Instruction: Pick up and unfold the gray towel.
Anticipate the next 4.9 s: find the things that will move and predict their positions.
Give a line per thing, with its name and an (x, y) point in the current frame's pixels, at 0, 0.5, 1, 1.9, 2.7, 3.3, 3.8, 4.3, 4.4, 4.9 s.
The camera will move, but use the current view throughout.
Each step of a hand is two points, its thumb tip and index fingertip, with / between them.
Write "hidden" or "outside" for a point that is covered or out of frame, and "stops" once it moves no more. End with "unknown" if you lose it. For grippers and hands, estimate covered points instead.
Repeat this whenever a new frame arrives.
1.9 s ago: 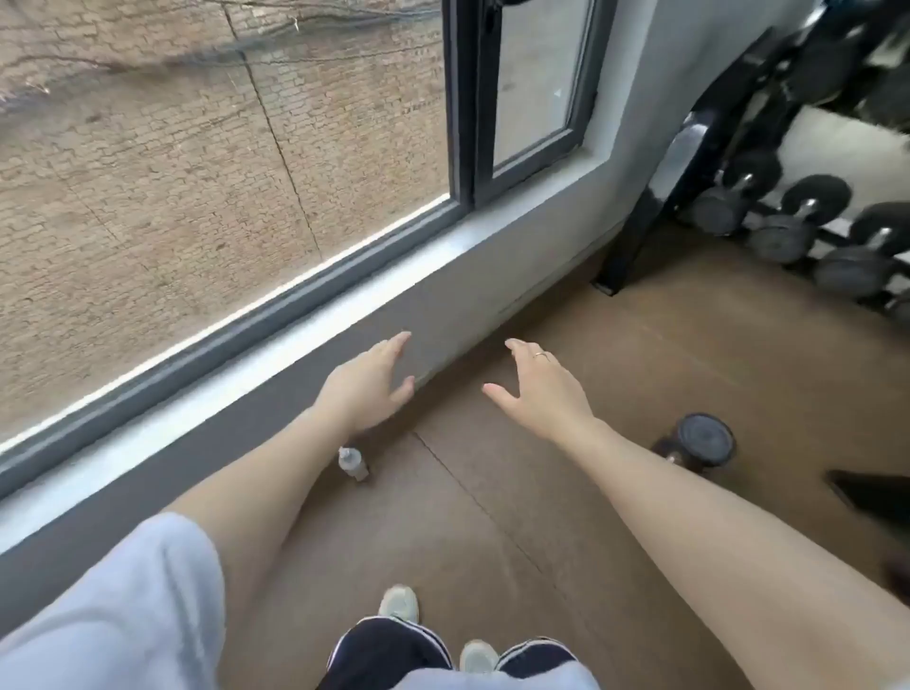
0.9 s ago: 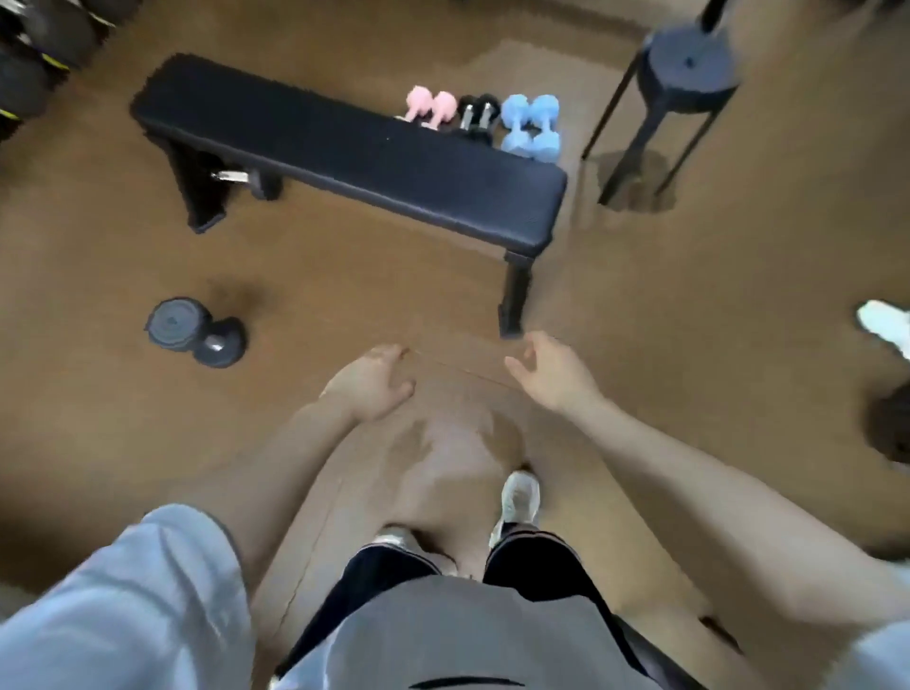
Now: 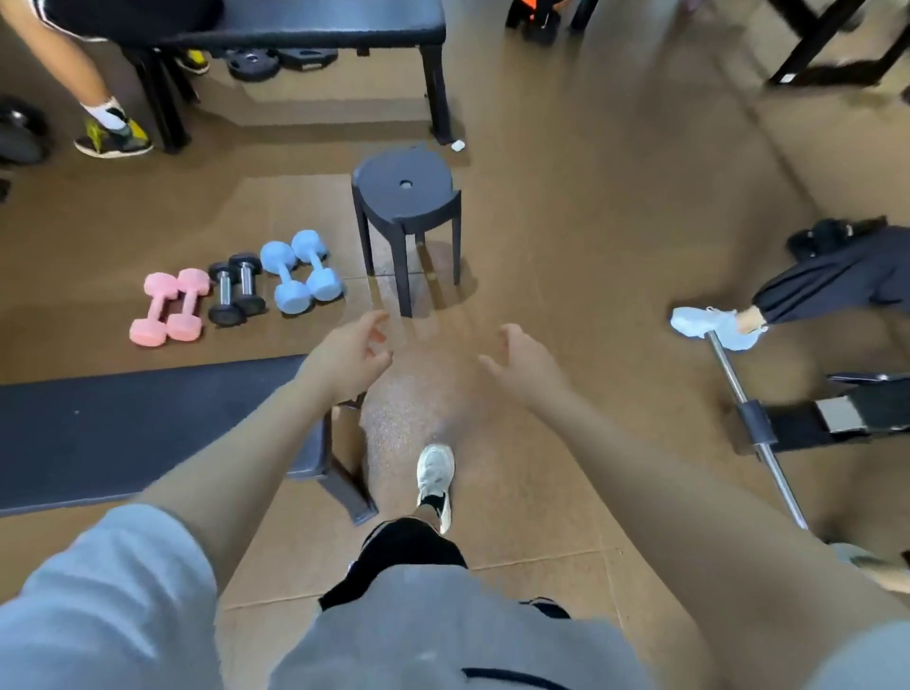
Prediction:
left hand: (390, 347)/(388, 309) (527, 116)/(529, 106) outside outside outside outside outside outside outside outside
right hand: (477, 355)/(499, 330) (580, 139)/(590, 139) (608, 9)/(608, 15) outside outside outside outside outside outside outside

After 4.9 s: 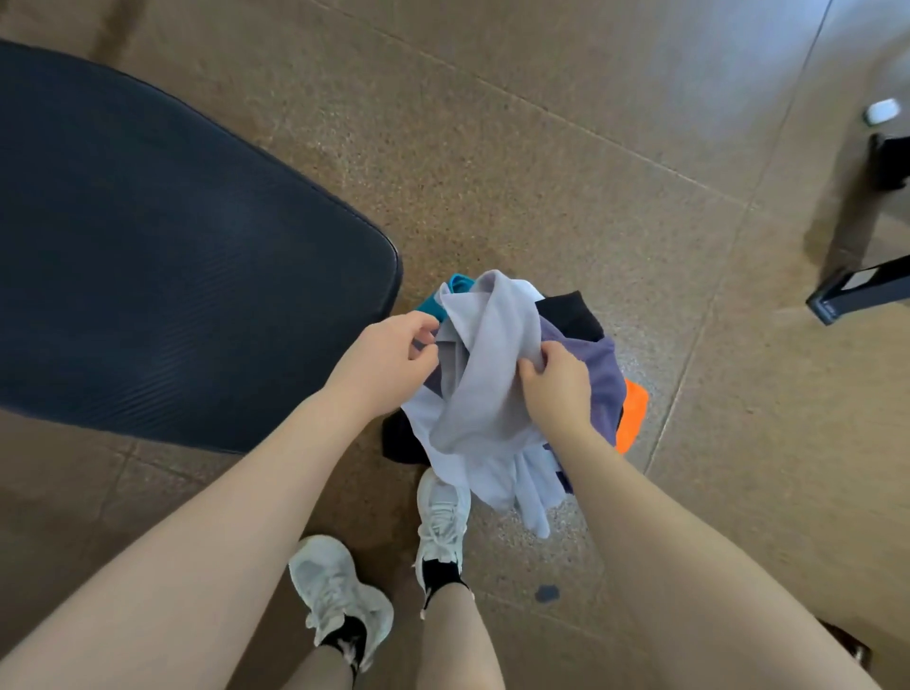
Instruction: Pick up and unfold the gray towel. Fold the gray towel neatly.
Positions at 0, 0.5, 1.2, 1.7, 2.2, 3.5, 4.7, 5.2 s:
gray towel: (486, 363) (429, 572) hidden hidden hidden hidden (160, 274) (109, 269)
left hand: (432, 341)/(441, 316) (399, 590)/(440, 401) unknown
right hand: (524, 360)/(527, 367) (471, 605)/(464, 594) unknown

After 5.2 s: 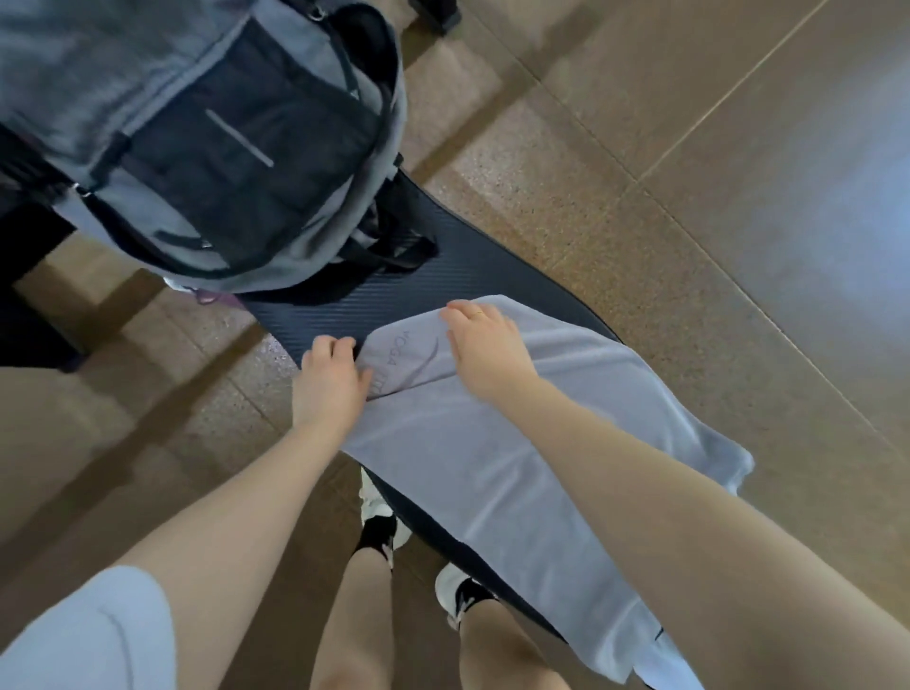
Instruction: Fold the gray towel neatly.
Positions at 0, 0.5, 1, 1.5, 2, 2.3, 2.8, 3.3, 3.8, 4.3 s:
gray towel: (533, 462) (484, 461) (482, 464) (478, 458) (373, 355) (385, 365) (491, 424) (508, 423) (500, 433) (548, 419)
left hand: (366, 368)/(347, 342) (371, 355)/(356, 353) (333, 359)/(327, 357) (312, 357)/(316, 354) (159, 230)/(159, 243) (209, 263)/(204, 266) (489, 488)/(483, 486) (555, 570)/(546, 571) (538, 313)/(554, 293) (547, 319)/(556, 297)
right hand: (457, 330)/(441, 299) (385, 342)/(381, 333) (514, 343)/(501, 330) (502, 327)/(504, 328) (404, 62)/(405, 82) (446, 97)/(450, 140) (667, 412)/(660, 402) (657, 450)/(657, 449) (642, 436)/(638, 436) (692, 459)/(706, 453)

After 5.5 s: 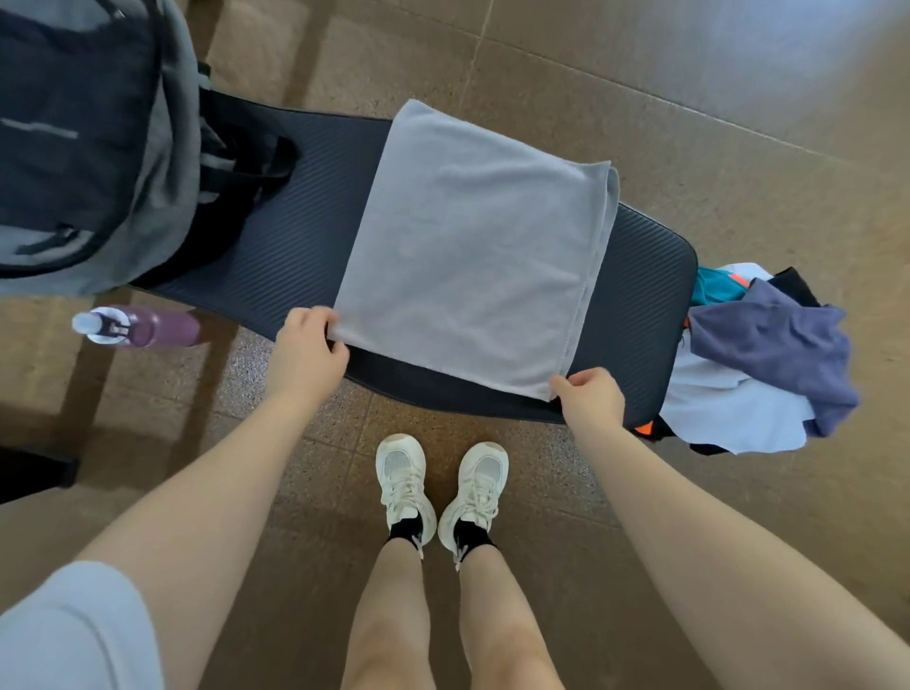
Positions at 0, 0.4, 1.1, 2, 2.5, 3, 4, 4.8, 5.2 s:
gray towel: (476, 256) (479, 259) (447, 306) (479, 322) (486, 274) (486, 274) (488, 309) (495, 265) (494, 259)
left hand: (332, 333)/(333, 317) (358, 317)/(345, 327) (506, 279)/(515, 259) (459, 168)/(445, 168) (470, 282)/(463, 236) (389, 359)/(382, 310) (365, 355)/(358, 348) (393, 171)/(395, 187) (461, 250)/(465, 222)
right hand: (556, 374)/(560, 389) (544, 366)/(552, 377) (598, 251)/(601, 242) (614, 224)/(611, 229) (489, 309)/(498, 265) (564, 386)/(597, 345) (625, 396)/(614, 388) (614, 233)/(608, 246) (507, 262)/(515, 222)

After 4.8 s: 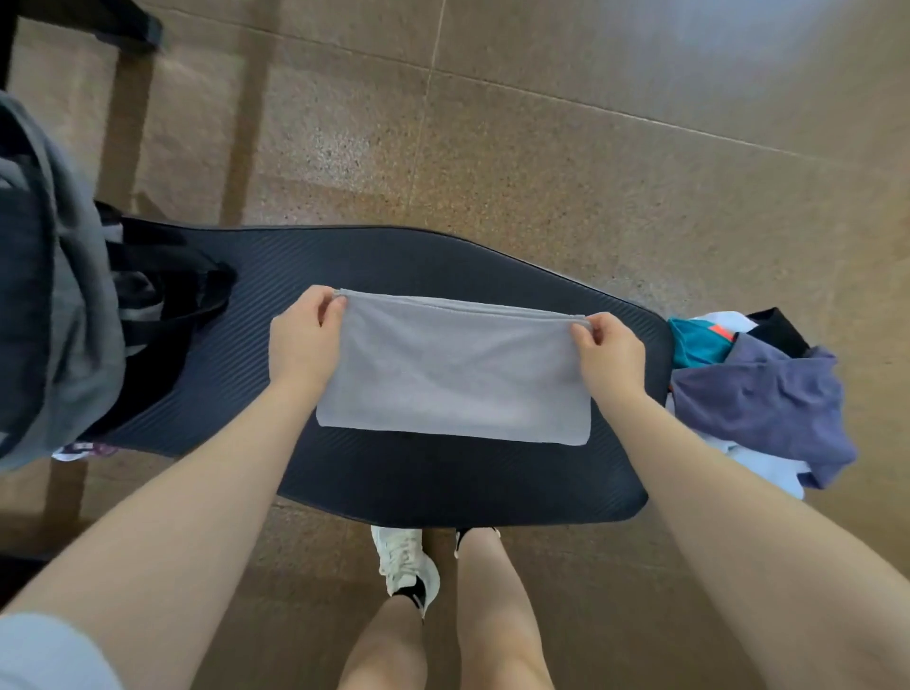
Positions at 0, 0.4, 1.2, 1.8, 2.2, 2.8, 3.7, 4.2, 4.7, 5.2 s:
gray towel: (458, 367) (455, 365) (455, 365) (454, 365) (426, 361) (411, 359) (441, 348) (441, 357) (441, 357) (414, 367)
left hand: (333, 293)/(339, 305) (417, 364)/(419, 331) (448, 389)/(426, 307) (525, 412)/(537, 336) (490, 341)/(490, 325) (380, 359)/(361, 314) (465, 377)/(457, 351) (435, 463)/(448, 395) (424, 443)/(412, 407) (405, 427)/(375, 377)
right hand: (581, 322)/(577, 332) (469, 372)/(473, 325) (578, 349)/(601, 313) (555, 374)/(580, 363) (480, 382)/(495, 326) (423, 395)/(443, 309) (472, 375)/(467, 341) (498, 367)/(453, 330) (486, 406)/(440, 367) (417, 383)/(403, 358)

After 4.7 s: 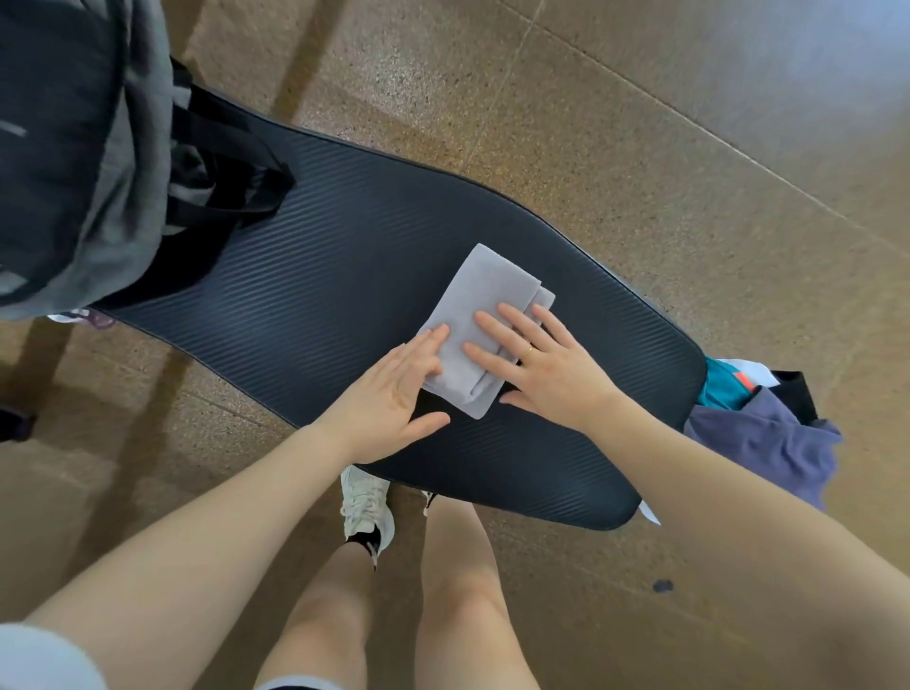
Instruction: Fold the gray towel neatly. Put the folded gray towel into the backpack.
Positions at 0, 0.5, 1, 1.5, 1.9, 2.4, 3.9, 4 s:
gray towel: (481, 327) (458, 332) (309, 282) (326, 269) stops
gray and black backpack: (74, 149) (74, 149) (74, 149) outside outside outside outside outside
left hand: (448, 411)/(443, 371) (437, 390)/(421, 331) (252, 278)/(223, 222) (90, 243)/(57, 177) outside outside outside outside
right hand: (507, 389)/(475, 338) (461, 350)/(452, 321) (295, 277)/(294, 233) (219, 177)/(234, 134) outside outside outside outside

